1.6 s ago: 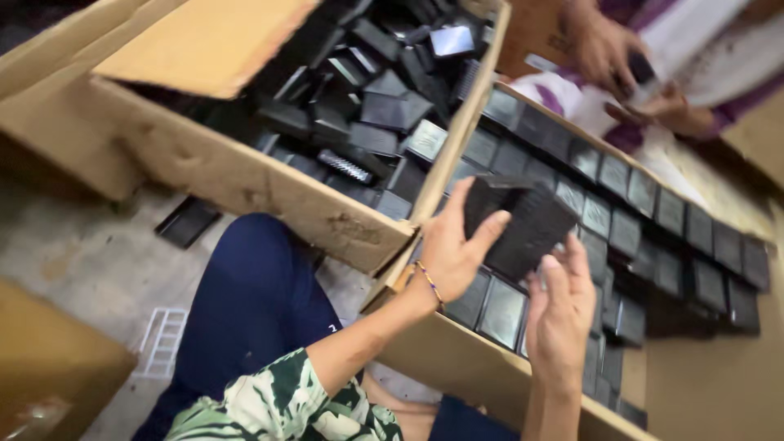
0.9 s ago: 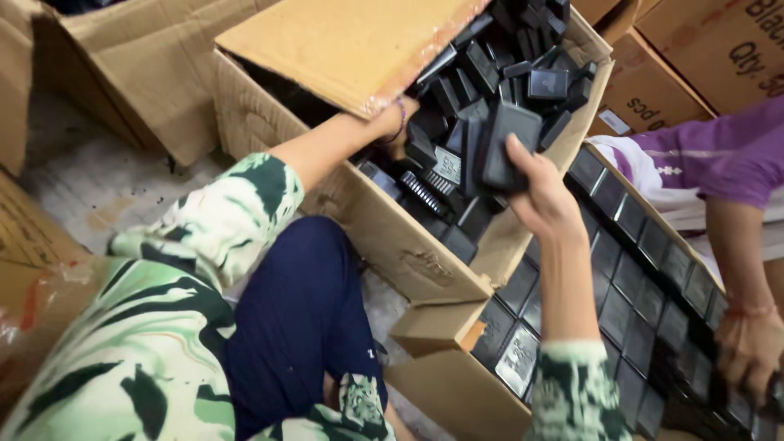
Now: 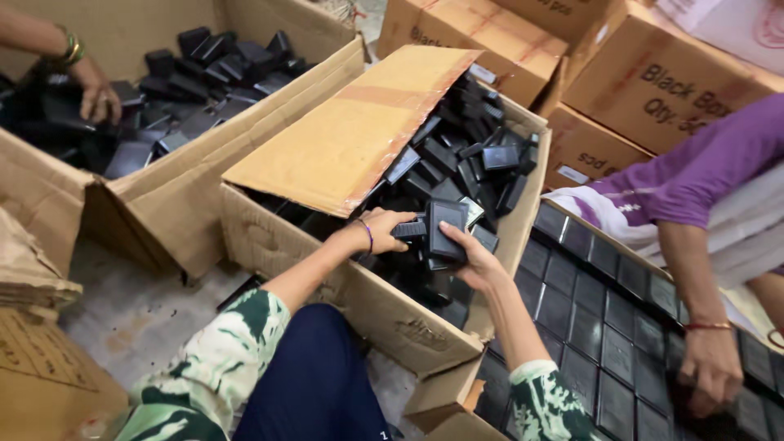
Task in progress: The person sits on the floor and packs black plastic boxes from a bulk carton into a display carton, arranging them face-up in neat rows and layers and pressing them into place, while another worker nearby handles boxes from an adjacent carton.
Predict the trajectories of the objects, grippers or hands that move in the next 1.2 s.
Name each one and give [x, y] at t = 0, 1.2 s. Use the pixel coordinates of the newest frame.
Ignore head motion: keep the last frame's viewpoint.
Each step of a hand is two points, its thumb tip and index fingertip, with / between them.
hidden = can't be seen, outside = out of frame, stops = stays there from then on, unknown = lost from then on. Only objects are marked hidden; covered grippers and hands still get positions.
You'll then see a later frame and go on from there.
black plastic box: [447, 230] outside
right hand: [449, 225]/[437, 228] outside

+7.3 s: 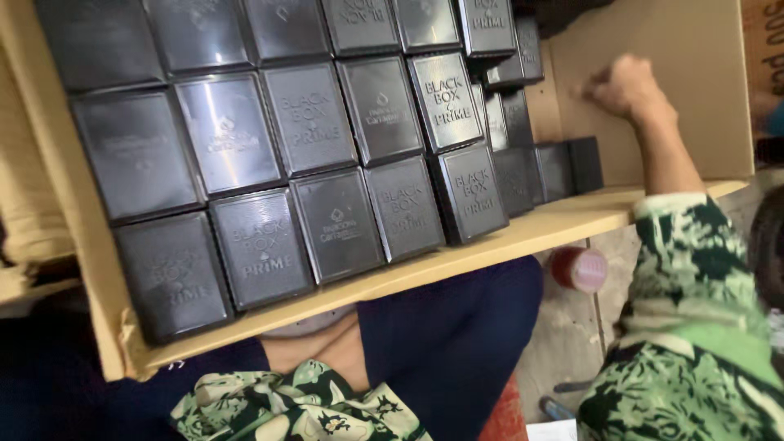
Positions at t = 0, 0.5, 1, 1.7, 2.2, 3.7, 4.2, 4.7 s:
black plastic box: hidden [536, 105] [519, 177] hidden hidden [507, 181] stops
black plastic box: hidden hidden hidden hidden outside [548, 138] [510, 93] [473, 97]
right hand: [571, 90]/[577, 82] [552, 110]/[551, 36] [531, 164]/[525, 140] outside outside [532, 124]/[543, 99] [517, 76]/[526, 45] [494, 103]/[499, 84]

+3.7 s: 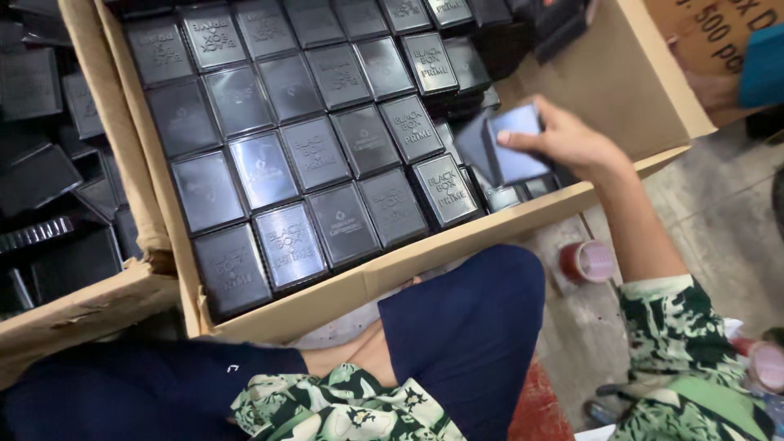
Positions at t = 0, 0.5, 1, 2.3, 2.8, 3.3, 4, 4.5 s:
black plastic box: [508, 145] [473, 120] [448, 130] [448, 130] hidden hidden hidden hidden
black plastic box: hidden hidden hidden hidden [508, 124] [520, 158] hidden hidden
right hand: [498, 140]/[506, 121] [480, 108]/[484, 86] [469, 132]/[473, 119] [465, 160]/[463, 148] [525, 120]/[519, 67] [528, 157]/[513, 115] [37, 245]/outside [20, 137]/outside

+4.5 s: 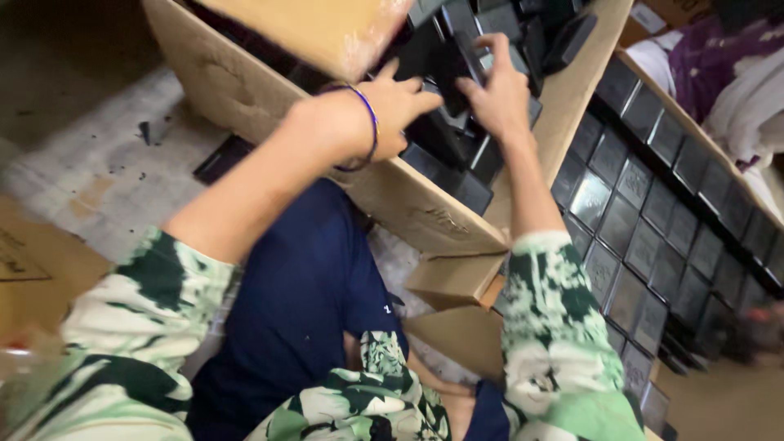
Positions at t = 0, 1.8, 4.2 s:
left hand: [395, 137]/[436, 102] [346, 20]/[324, 0] unknown
right hand: [461, 86]/[482, 49] [396, 102]/[413, 78] [760, 413]/outside

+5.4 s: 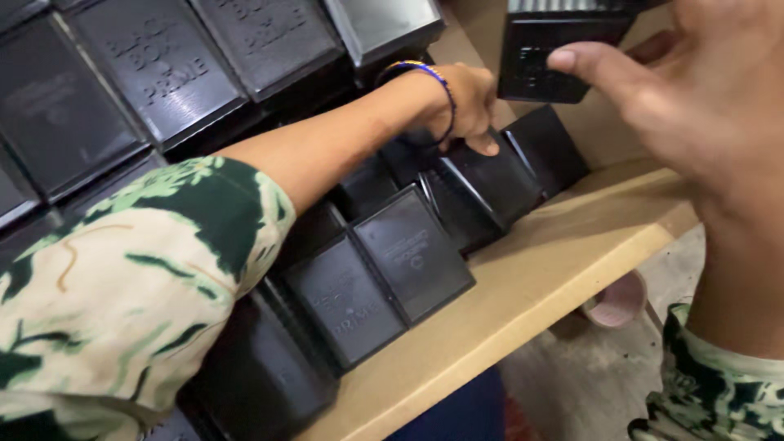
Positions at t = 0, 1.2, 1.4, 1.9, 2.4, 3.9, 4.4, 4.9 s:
black plastic box: [496, 180] [505, 167] [496, 198] [488, 201] [512, 175] hidden hidden hidden
black plastic box: [557, 51] [614, 26] [577, 38] [564, 121] [557, 135] hidden hidden hidden
left hand: [489, 157]/[483, 130] [482, 179]/[509, 143] [447, 212]/[491, 178] [457, 178]/[472, 145] [521, 125]/[508, 96] outside outside outside
right hand: [558, 75]/[591, 17] [628, 36]/[626, 41] [629, 22]/[614, 34] [589, 90]/[572, 61] [572, 142]/[551, 104] outside outside outside

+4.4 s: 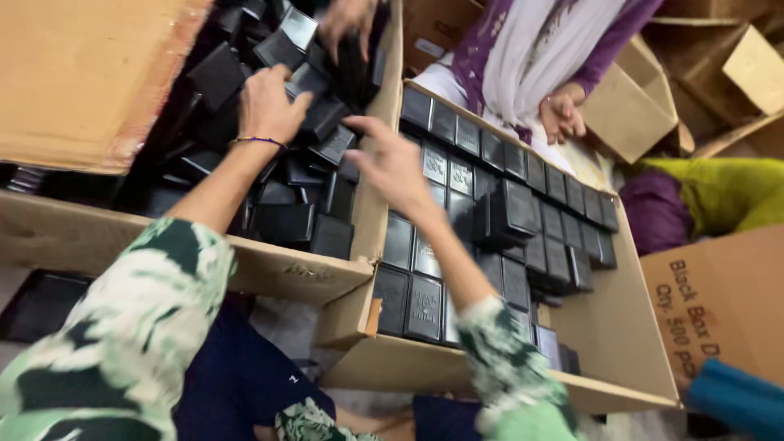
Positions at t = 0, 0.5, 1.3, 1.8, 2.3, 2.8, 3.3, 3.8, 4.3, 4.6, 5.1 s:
stack of black plastic boxes: [506, 214] [501, 212] [522, 213] [550, 279] [558, 269] [547, 275] [539, 274] [535, 280] [525, 261] [528, 268] [575, 314]
black plastic box: hidden hidden hidden [595, 298] [594, 328] [550, 339] [575, 320] hidden hidden hidden hidden
left hand: [313, 96]/[293, 78] [519, 172]/[480, 197] [540, 208]/[510, 204] [567, 277]/[561, 276] [562, 256]/[555, 252] [550, 255]/[542, 252] [545, 256]/[534, 248] [543, 260]/[526, 250] [531, 251]/[523, 245] [533, 266]/[524, 252] [544, 271]/[542, 247]
right hand: [353, 154]/[356, 121] [540, 192]/[513, 200] [563, 222]/[546, 199] [602, 292]/[596, 264] [602, 321]/[613, 314] [544, 326]/[545, 324] [582, 312]/[590, 313] [542, 308]/[530, 297] unknown

